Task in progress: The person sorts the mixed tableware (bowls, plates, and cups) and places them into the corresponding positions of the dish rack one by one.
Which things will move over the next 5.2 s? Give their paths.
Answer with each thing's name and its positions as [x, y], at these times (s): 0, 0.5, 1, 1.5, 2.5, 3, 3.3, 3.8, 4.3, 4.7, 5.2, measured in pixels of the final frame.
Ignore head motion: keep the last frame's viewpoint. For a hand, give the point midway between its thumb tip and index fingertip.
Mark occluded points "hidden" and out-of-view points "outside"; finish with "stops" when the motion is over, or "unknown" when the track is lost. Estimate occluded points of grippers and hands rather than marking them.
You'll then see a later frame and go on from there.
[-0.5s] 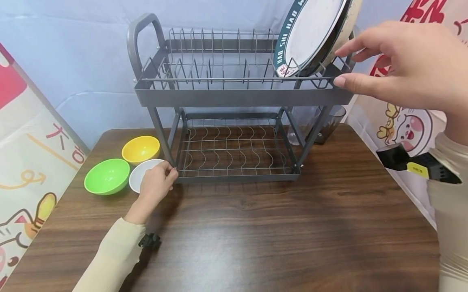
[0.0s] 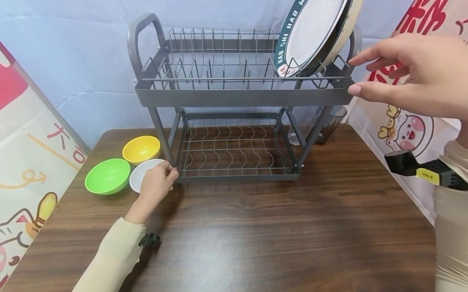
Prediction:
right hand: [361, 79] [369, 82] [368, 91] [359, 101] [341, 119] [334, 123] [331, 125] [330, 124] [319, 126] [314, 127] [311, 127]

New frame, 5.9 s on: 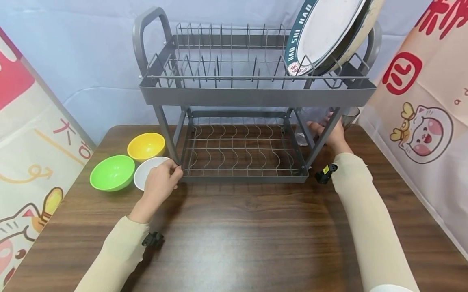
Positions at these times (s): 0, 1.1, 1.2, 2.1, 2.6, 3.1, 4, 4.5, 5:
clear plastic cup: [310, 124] [311, 126] [311, 126] [315, 123] [320, 126] [335, 138] [345, 151] [343, 169] [329, 180]
right hand: [323, 118] [321, 117] [321, 118] [327, 116] [334, 118] [347, 126] [362, 140] [360, 157] [343, 170]

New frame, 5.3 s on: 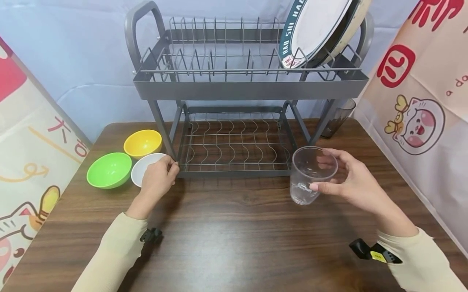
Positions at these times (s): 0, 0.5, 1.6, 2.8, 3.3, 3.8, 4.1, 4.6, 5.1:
clear plastic cup: [310, 175] [278, 175] [255, 172] [246, 178] [246, 180] [247, 182] [248, 181] [252, 195] [250, 202]
left hand: [181, 167] [182, 167] [185, 163] [236, 193] [236, 195] [235, 199] [230, 198] [233, 199] [236, 202]
right hand: [322, 168] [292, 170] [270, 168] [261, 174] [262, 175] [266, 176] [277, 169] [268, 186] [259, 200]

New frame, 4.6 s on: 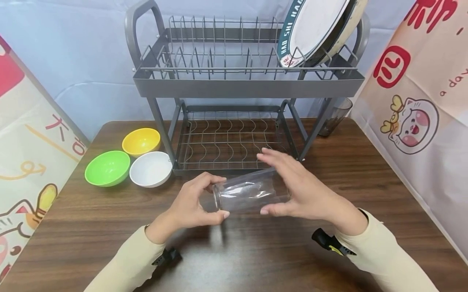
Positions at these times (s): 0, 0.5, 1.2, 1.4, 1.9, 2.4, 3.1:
clear plastic cup: [250, 192] [248, 199] [249, 198] [249, 198] [252, 193] [259, 191] [260, 181]
left hand: [231, 197] [234, 199] [234, 196] [230, 198] [223, 190] [208, 174] [188, 163]
right hand: [266, 183] [257, 198] [257, 195] [259, 195] [264, 194] [267, 193] [269, 185]

